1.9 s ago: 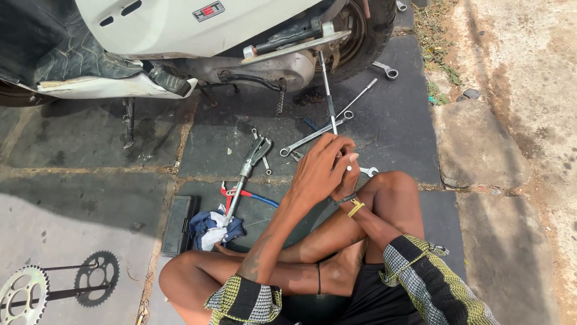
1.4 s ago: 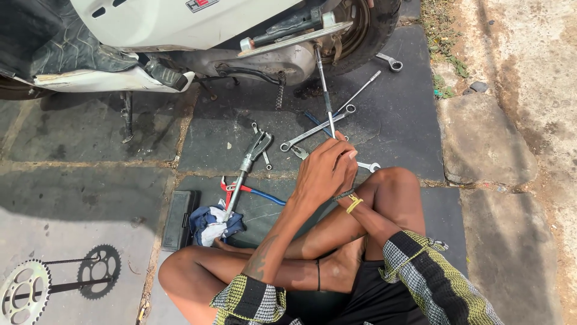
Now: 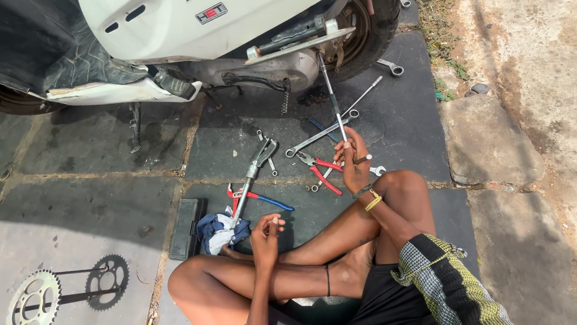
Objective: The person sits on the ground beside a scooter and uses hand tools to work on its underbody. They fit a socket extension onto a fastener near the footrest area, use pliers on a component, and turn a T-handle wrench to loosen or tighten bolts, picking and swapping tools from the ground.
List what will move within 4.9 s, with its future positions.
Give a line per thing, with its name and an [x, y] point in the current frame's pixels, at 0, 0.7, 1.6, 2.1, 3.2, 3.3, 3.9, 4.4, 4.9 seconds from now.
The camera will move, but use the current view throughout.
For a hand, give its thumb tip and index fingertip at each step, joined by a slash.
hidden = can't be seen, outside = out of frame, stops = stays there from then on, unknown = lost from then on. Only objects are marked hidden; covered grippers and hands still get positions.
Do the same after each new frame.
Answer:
steel T-handle socket wrench with dark grip: [335, 107] [330, 107] [332, 92] [333, 92] [298, 168] [291, 172] [273, 183] [263, 180] [314, 172]
left hand: [274, 219]/[278, 216] [274, 219]/[277, 216] [280, 217]/[283, 218] [282, 218]/[285, 219] [286, 217]/[289, 216] [288, 215]/[290, 212] [279, 213]/[296, 219] [269, 216]/[279, 213] [285, 215]/[292, 209]
right hand: [347, 143]/[345, 127] [339, 146]/[339, 133] [331, 126]/[337, 109] [334, 125]/[338, 107] [321, 166]/[312, 168] [307, 178]/[301, 171] [287, 223]/[281, 214] [292, 199]/[289, 183] [302, 188]/[296, 178]

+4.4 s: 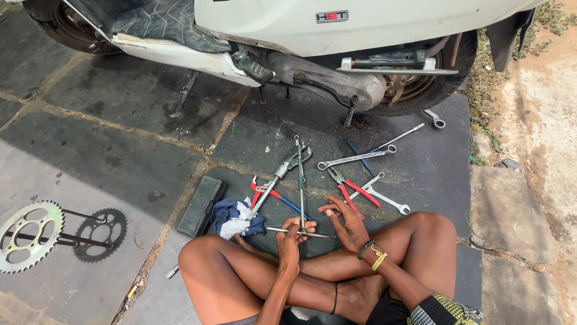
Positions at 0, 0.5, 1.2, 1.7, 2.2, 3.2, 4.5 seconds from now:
steel T-handle socket wrench with dark grip: [301, 185] [354, 194] [299, 174] [384, 200] [320, 187] [334, 186] [336, 186]
left hand: [296, 221]/[305, 221] [314, 225]/[322, 221] [290, 218]/[297, 218] [322, 230]/[327, 232] [328, 239]/[333, 239] [326, 249]/[330, 249] [317, 251]/[309, 246]
right hand: [327, 212]/[327, 195] [337, 204]/[332, 194] [304, 242]/[306, 228] [322, 241]/[323, 238] [323, 248]/[326, 246] [318, 253]/[317, 246] [330, 253]/[336, 248]

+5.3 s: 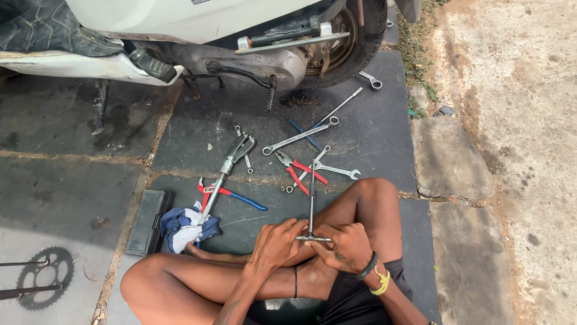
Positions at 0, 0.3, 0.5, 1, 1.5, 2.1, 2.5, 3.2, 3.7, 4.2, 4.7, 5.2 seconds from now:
steel T-handle socket wrench with dark grip: [312, 199] [311, 202] [312, 199] [302, 175] [267, 184] [253, 170] [231, 174] [237, 174] [255, 131] [267, 135] [252, 137] [257, 149]
red-handled combination pliers: [296, 169] [296, 169] [296, 169] [296, 169] [296, 169] [296, 169] [273, 177] [287, 153] [300, 105] [298, 106] [294, 105] [294, 112]
long double-ended ring spanner: [300, 136] [300, 136] [300, 136] [300, 136] [300, 136] [284, 135] stops
left hand: [295, 239]/[305, 224] [317, 248]/[313, 238] [314, 248]/[307, 254] [316, 224]/[314, 237] [273, 219]/[273, 230] [265, 213]/[252, 205] [212, 203]/[218, 201] [223, 203]/[222, 204] [240, 168]/[245, 174] [249, 158]/[255, 165] [233, 166]/[243, 176] [237, 172]/[245, 176]
right hand: [312, 243]/[318, 235] [314, 247]/[319, 238] [323, 253]/[330, 246] [322, 236]/[325, 225] [275, 221]/[279, 216] [299, 156]/[296, 153] [284, 200]/[286, 176] [299, 172]/[290, 159] [305, 120]/[298, 104] [303, 120]/[296, 105] [294, 106]/[290, 103] [294, 113]/[292, 106]

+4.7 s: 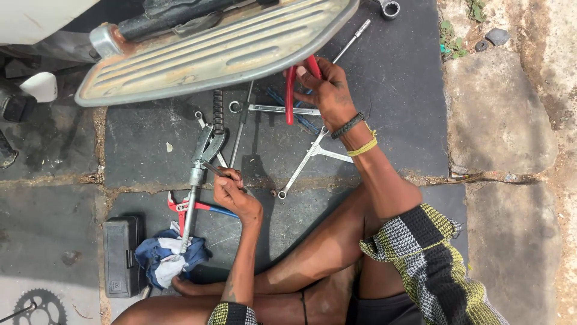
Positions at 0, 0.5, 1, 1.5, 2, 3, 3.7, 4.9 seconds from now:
steel T-handle socket wrench with dark grip: [242, 126] [254, 129] [259, 126] [267, 121] [265, 123] [256, 128] [222, 211] [314, 94]
red-handled combination pliers: [300, 77] [302, 83] [296, 83] [307, 84] [299, 88] [298, 85] [271, 166] [271, 166]
left hand: [220, 179]/[238, 181] [232, 165]/[243, 166] [249, 164]/[243, 165] [255, 160]/[250, 162] [254, 163]/[250, 165] [245, 165]/[243, 167] [192, 259]/[214, 259] [332, 184]/[334, 178]
right hand: [300, 71]/[295, 63] [302, 80]/[297, 65] [290, 88]/[288, 68] [303, 80]/[301, 65] [298, 87]/[297, 74] [298, 97]/[305, 88] [270, 208]/[269, 202] [329, 154]/[320, 133]

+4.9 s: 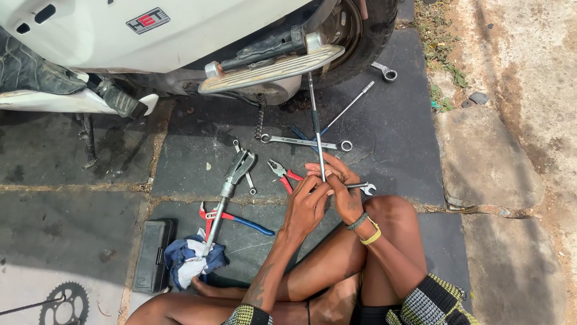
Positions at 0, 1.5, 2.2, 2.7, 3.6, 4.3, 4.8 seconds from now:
steel T-handle socket wrench with dark grip: [316, 125] [325, 119] [325, 117] [320, 135] [314, 136] stops
left hand: [329, 192]/[331, 187] [336, 185]/[338, 179] [335, 185]/[338, 179] [339, 210]/[342, 203] [335, 211]/[338, 199] [333, 209]/[335, 198] [322, 199]/[322, 198]
right hand: [328, 171]/[321, 155] [336, 164]/[328, 144] [335, 166]/[327, 146] [341, 189]/[330, 166] [336, 187]/[323, 164] [335, 186]/[320, 163] [319, 199]/[319, 163]

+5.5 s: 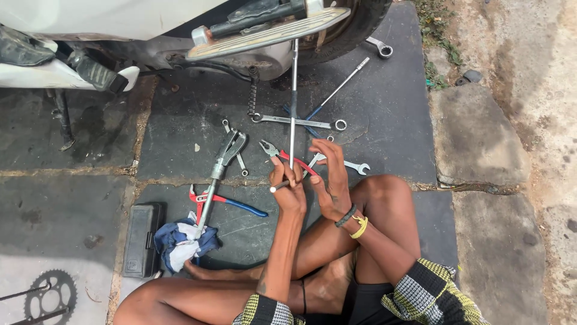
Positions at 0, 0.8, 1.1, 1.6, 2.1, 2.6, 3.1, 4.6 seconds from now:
steel T-handle socket wrench with dark grip: [294, 110] [285, 106] [287, 99] [299, 90] [312, 95] [300, 100] [304, 130] [251, 180]
left hand: [268, 159]/[286, 183] [240, 161]/[274, 182] [269, 166]/[297, 167] [302, 152]/[310, 154] [329, 143]/[326, 158] [320, 140]/[325, 168] [323, 176]/[323, 185] [266, 230]/[271, 219]
right hand: [312, 176]/[316, 140] [300, 180]/[316, 144] [225, 188]/[212, 157] [220, 169]/[231, 171] [337, 142]/[326, 160] [339, 147]/[344, 154] [328, 174]/[334, 177] [278, 227]/[266, 219]

